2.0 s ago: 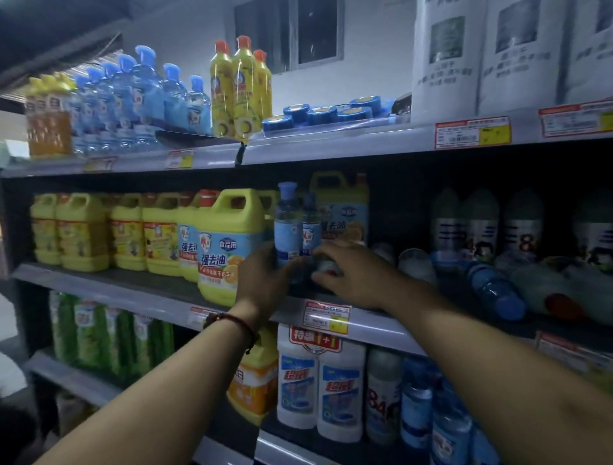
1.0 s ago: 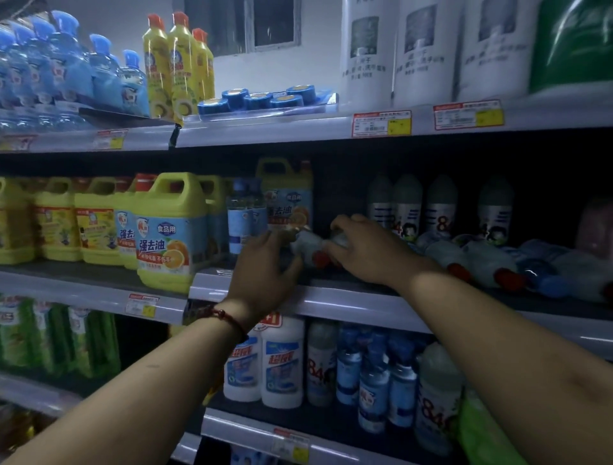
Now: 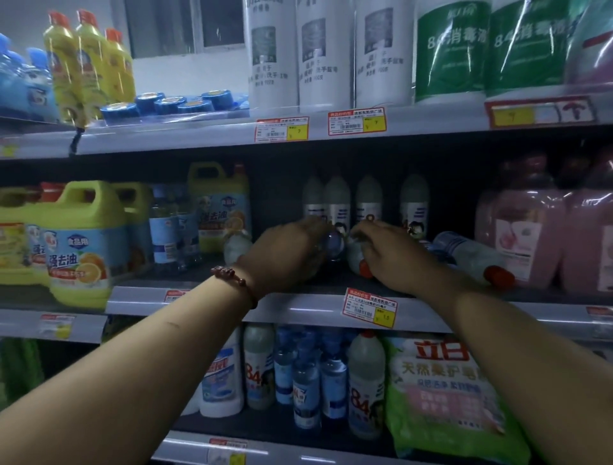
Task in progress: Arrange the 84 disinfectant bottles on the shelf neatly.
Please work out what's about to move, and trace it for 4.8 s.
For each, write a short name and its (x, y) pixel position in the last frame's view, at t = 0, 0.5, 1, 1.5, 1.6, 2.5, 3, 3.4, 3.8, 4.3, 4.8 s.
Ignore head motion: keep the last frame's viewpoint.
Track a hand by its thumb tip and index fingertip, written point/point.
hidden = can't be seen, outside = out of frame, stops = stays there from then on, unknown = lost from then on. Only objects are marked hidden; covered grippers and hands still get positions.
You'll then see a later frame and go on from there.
small blue-capped clear bottle: (164, 230) (164, 230) (164, 230) (167, 229) (167, 228) (196, 225) (201, 227) (202, 226) (209, 226) (208, 225) (201, 222)
small blue-capped clear bottle: (330, 244) (286, 195) (177, 213) (208, 232) (212, 231) (229, 223) (228, 224) (227, 223) (227, 224) (233, 223) (226, 229)
left hand: (328, 251)/(332, 233) (266, 150)/(262, 166) (168, 235)/(152, 192) (180, 251)/(156, 241) (185, 251)/(152, 243) (205, 250)/(200, 246) (208, 256)/(200, 245) (206, 249)/(199, 248) (206, 249)/(197, 254) (195, 248)/(197, 240) (200, 247)/(205, 240)
right hand: (363, 246)/(349, 234) (283, 232)/(293, 210) (178, 245)/(186, 228) (190, 252)/(209, 228) (199, 250)/(212, 226) (217, 248)/(234, 231) (216, 247)/(234, 229) (213, 244)/(235, 226) (212, 244)/(237, 225) (209, 239)/(243, 226) (203, 200)/(206, 198)

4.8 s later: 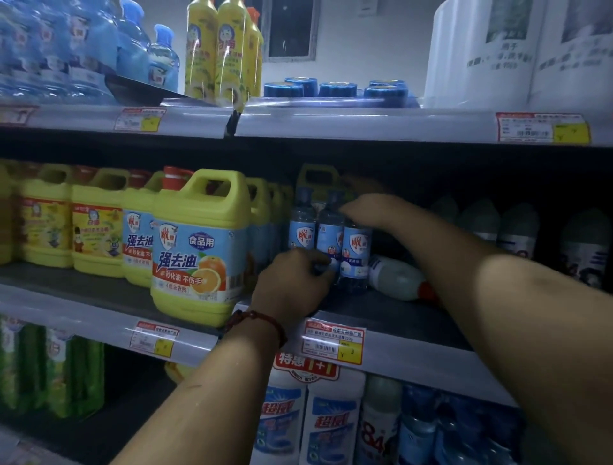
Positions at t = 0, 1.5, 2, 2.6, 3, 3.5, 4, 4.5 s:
red-capped 84 disinfectant bottle: (397, 279) (397, 279) (412, 277) (433, 241) (416, 240) stops
red-capped 84 disinfectant bottle: (456, 289) (456, 289) (456, 289) (456, 289) (442, 287) (455, 237) (434, 239) (434, 239)
red-capped 84 disinfectant bottle: (519, 307) (519, 307) (519, 307) (519, 307) (519, 307) (519, 307) (519, 307) (507, 289)
left hand: (331, 265)/(330, 257) (325, 262)/(322, 262) (377, 280)/(382, 259) (448, 269)/(405, 251) (434, 273)/(391, 248) (447, 285)/(451, 248) (435, 278)/(440, 257) (474, 292)/(478, 276)
right hand: (336, 209)/(335, 206) (384, 252)/(393, 244) (417, 284)/(427, 279) (460, 226)/(463, 222) (455, 309)/(440, 275) (481, 185)/(473, 198) (455, 255)/(450, 239) (507, 326)/(489, 287)

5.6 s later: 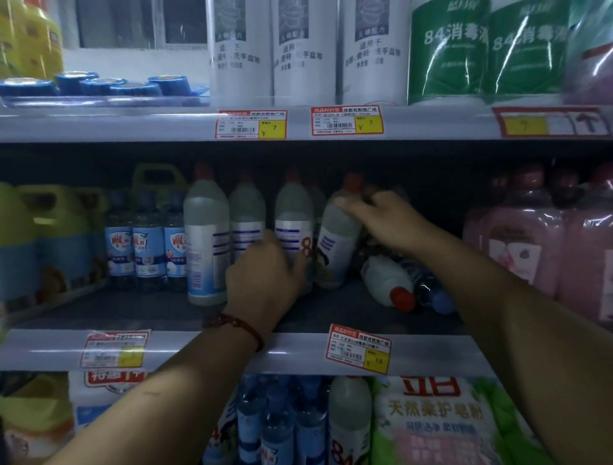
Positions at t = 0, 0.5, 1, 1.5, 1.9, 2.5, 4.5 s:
red-capped 84 disinfectant bottle: (387, 281) (387, 281) (374, 263) (376, 235) stops
small blue-capped clear bottle: (429, 290) (429, 290) (429, 290) (429, 290) (429, 290) hidden (144, 244)
left hand: (302, 249)/(276, 250) (327, 281)/(336, 257) (328, 283)/(330, 276) (333, 279)/(335, 270) (331, 285)/(334, 273) (325, 270)/(329, 258) (221, 250)/(206, 247)
right hand: (336, 199)/(338, 213) (330, 212)/(340, 233) (374, 278)/(367, 240) (380, 177)/(381, 181) (396, 239)/(402, 238) (390, 259)/(406, 268) (408, 252)/(428, 295)

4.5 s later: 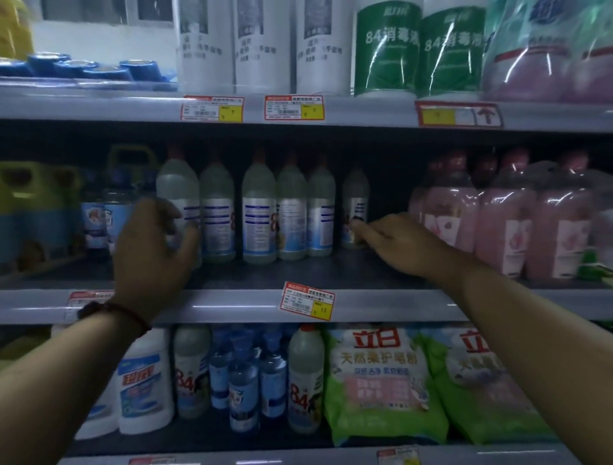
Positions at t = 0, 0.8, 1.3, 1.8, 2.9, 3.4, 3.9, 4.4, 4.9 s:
red-capped 84 disinfectant bottle: (321, 207) (321, 207) (321, 207) (321, 207) (321, 207) (321, 207) (321, 207) (313, 193) (317, 206)
red-capped 84 disinfectant bottle: hidden (379, 240) (348, 207) (323, 211) (356, 211) (361, 209) (360, 208) (363, 193) (363, 193)
left hand: (190, 220)/(176, 217) (336, 250)/(333, 244) (355, 244)/(338, 224) (346, 240)/(332, 225) (340, 251)/(331, 233) (337, 247)/(330, 233) (332, 243)/(328, 233) (325, 239)/(323, 234) (341, 221)/(325, 208)
right hand: (352, 223)/(369, 259) (377, 250)/(383, 242) (347, 173)/(371, 172) (308, 171)/(325, 139) (350, 235)/(360, 222) (347, 228)/(367, 216) (352, 206)/(373, 197) (322, 198)/(323, 207) (315, 195)/(331, 171)

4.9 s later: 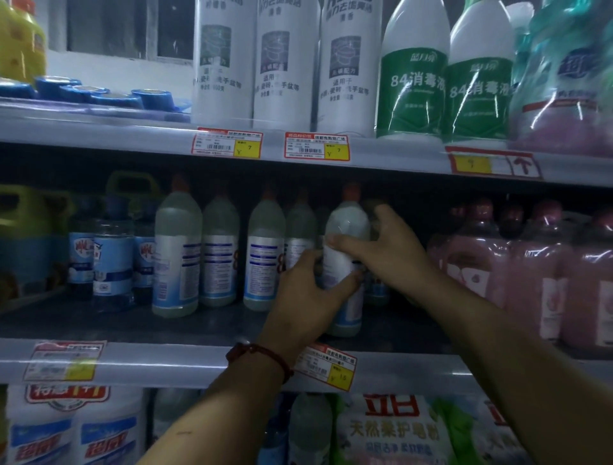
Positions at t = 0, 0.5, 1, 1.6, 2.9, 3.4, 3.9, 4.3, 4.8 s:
red-capped 84 disinfectant bottle: (301, 230) (301, 230) (301, 230) (301, 230) (301, 230) (301, 230) (301, 230) (301, 230) (298, 253)
red-capped 84 disinfectant bottle: (346, 261) (344, 259) (343, 264) (344, 260) (341, 251) (344, 247) (343, 247) (339, 237) (339, 237)
left hand: (360, 269)/(340, 252) (361, 272)/(339, 259) (361, 273)/(343, 257) (349, 273)/(331, 255) (328, 276)/(335, 277) (330, 275)/(333, 272) (331, 279)/(335, 277) (265, 263)/(238, 272) (281, 280)/(248, 261)
right hand: (331, 238)/(348, 213) (331, 210)/(341, 188) (339, 206)/(345, 183) (353, 268)/(350, 250) (338, 278)/(348, 279) (335, 276)/(359, 287) (340, 277)/(357, 292) (306, 247)/(319, 245) (283, 266)/(310, 250)

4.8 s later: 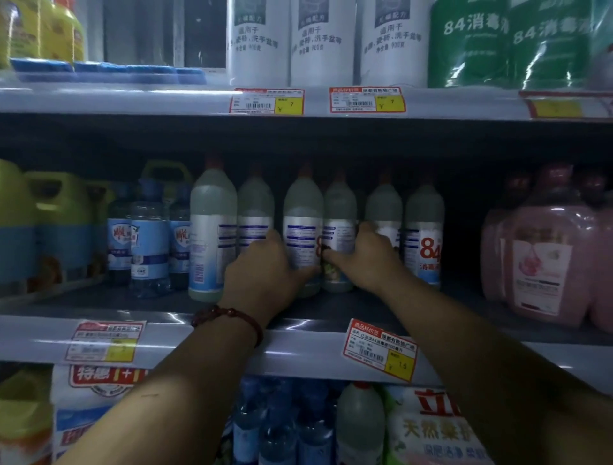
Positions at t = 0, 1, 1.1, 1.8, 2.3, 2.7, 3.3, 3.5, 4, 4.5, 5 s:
red-capped 84 disinfectant bottle: (339, 232) (331, 232) (331, 232) (335, 234) (338, 232) (346, 225) (348, 228) (348, 227) (345, 218) stops
left hand: (321, 263)/(284, 244) (307, 257)/(313, 254) (306, 258)/(315, 251) (311, 267)/(324, 257) (320, 280)/(331, 267) (365, 259)/(358, 272) (339, 284)/(347, 273) (336, 279)/(342, 272) (281, 255)/(279, 269) (274, 246)/(278, 261) (291, 253)/(285, 265)
right hand: (321, 249)/(349, 234) (322, 252)/(337, 227) (314, 257)/(335, 229) (325, 257)/(343, 231) (328, 265)/(349, 263) (342, 268)/(360, 280) (343, 259)/(362, 276) (348, 260)/(365, 279) (319, 270)/(301, 247) (331, 259)/(322, 255) (339, 275)/(329, 269)

